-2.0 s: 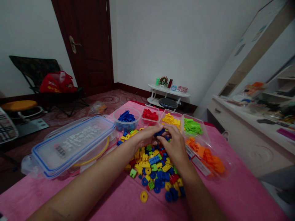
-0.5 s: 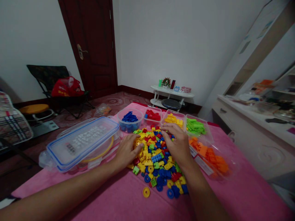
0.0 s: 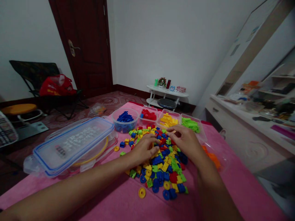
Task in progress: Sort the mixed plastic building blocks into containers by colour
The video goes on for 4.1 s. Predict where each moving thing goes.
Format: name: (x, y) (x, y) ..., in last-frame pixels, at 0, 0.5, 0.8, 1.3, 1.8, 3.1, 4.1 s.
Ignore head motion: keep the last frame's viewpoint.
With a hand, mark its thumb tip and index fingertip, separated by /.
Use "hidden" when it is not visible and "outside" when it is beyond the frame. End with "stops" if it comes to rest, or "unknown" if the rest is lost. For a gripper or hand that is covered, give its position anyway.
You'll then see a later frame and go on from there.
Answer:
left hand: (159, 147)/(161, 144) (157, 163)/(157, 159) (153, 166)/(154, 164) (160, 146)/(159, 145) (149, 117)/(149, 115) (153, 121)/(153, 114) (128, 139)/(125, 135)
right hand: (169, 133)/(166, 131) (184, 151)/(178, 150) (177, 151)/(176, 150) (185, 153)/(181, 150) (172, 145)/(171, 143) (163, 145)/(162, 143) (157, 152)/(155, 147)

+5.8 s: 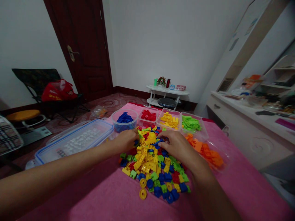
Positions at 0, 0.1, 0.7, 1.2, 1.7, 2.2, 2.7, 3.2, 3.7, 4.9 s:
bunch of blue blocks: hidden hidden hidden (142, 136) (137, 122) hidden hidden hidden hidden hidden
yellow building block: hidden hidden hidden hidden hidden hidden hidden (164, 135) (158, 133) hidden
right hand: (161, 143)/(157, 139) (161, 143)/(157, 139) (159, 145)/(155, 140) (158, 138)/(154, 133) (165, 130)/(162, 129) (170, 128)/(169, 128) (166, 141)/(163, 128) (164, 138)/(161, 131) (152, 138)/(154, 130) (114, 155)/(116, 148)

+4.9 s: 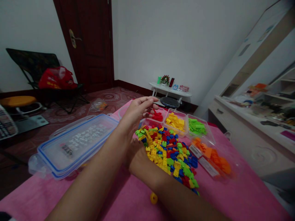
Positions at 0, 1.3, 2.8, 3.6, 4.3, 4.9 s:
left hand: (156, 100)/(158, 100) (153, 104)/(158, 105) (156, 107)/(159, 107) (162, 115)/(163, 117) (162, 145)/(165, 145) (163, 140)/(165, 140)
right hand: (122, 154)/(124, 147) (141, 130)/(142, 128) unknown

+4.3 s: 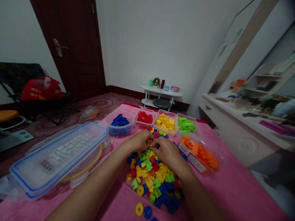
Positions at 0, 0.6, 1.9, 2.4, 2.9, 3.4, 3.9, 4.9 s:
red building block: (155, 166) (155, 166) (155, 166) (155, 166) (155, 166) (154, 163) (162, 153) hidden
left hand: (150, 147)/(153, 146) (151, 142)/(153, 141) (156, 142)/(158, 138) (139, 147)/(144, 147) (140, 153)/(146, 150) (141, 150)/(144, 151) (154, 134)/(153, 138) unknown
right hand: (157, 149)/(153, 147) (158, 146)/(153, 143) (157, 146)/(153, 138) (165, 130)/(166, 124) (154, 171)/(152, 157) (155, 162)/(155, 161) (165, 154)/(164, 154) (169, 133)/(168, 132)

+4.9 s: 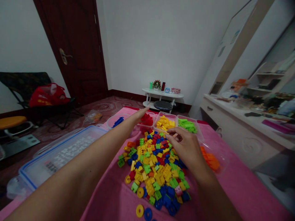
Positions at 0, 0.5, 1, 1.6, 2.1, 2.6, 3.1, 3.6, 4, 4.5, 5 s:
bunch of red blocks: hidden hidden hidden hidden hidden (156, 135) (150, 133) (155, 138) (154, 143) (149, 118) hidden
right hand: (167, 135)/(166, 134) (167, 137)/(166, 138) (168, 142)/(164, 139) (166, 150)/(162, 144) (167, 151)/(162, 149) (171, 142)/(167, 140) (170, 150)/(165, 145) (168, 135)/(167, 130) (164, 134)/(163, 131) (168, 132)/(166, 132) (167, 136)/(164, 136)

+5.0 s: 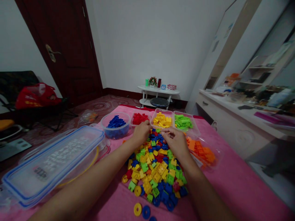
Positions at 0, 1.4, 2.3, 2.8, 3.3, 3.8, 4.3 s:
left hand: (150, 130)/(153, 129) (142, 119)/(144, 115) (155, 138)/(154, 138) (156, 134)/(155, 132) (144, 131)/(146, 129) (132, 156)/(140, 147) (136, 150)/(138, 144)
right hand: (163, 132)/(160, 132) (157, 135)/(154, 136) (159, 138)/(159, 136) (151, 138)/(150, 133) (161, 119)/(165, 112) (143, 153)/(139, 145) (156, 149)/(152, 147)

